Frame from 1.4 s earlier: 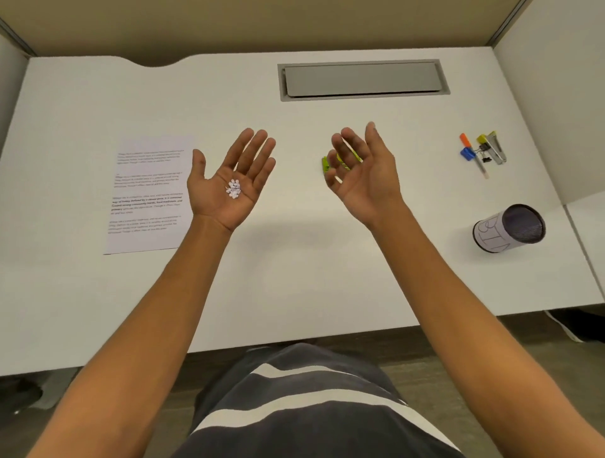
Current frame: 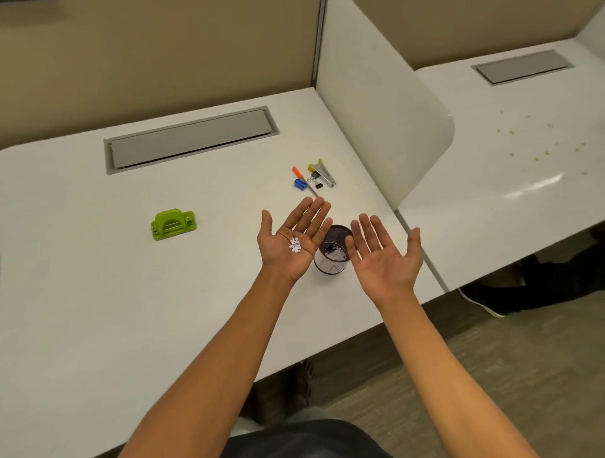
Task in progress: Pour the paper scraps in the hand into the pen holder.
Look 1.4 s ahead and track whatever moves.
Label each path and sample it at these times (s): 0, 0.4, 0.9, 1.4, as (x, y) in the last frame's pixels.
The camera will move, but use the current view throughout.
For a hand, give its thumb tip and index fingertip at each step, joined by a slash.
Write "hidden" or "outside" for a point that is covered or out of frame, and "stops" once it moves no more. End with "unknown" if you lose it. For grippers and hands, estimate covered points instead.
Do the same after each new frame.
small white paper scraps: (295, 245) (325, 228) (344, 246) (344, 246)
left hand: (273, 205)/(319, 203) (312, 190)/(345, 199) (343, 200)/(348, 193) (303, 187)/(326, 193)
right hand: (409, 225)/(368, 219) (429, 230)/(391, 222) (406, 217)/(379, 213) (347, 244)/(358, 218)

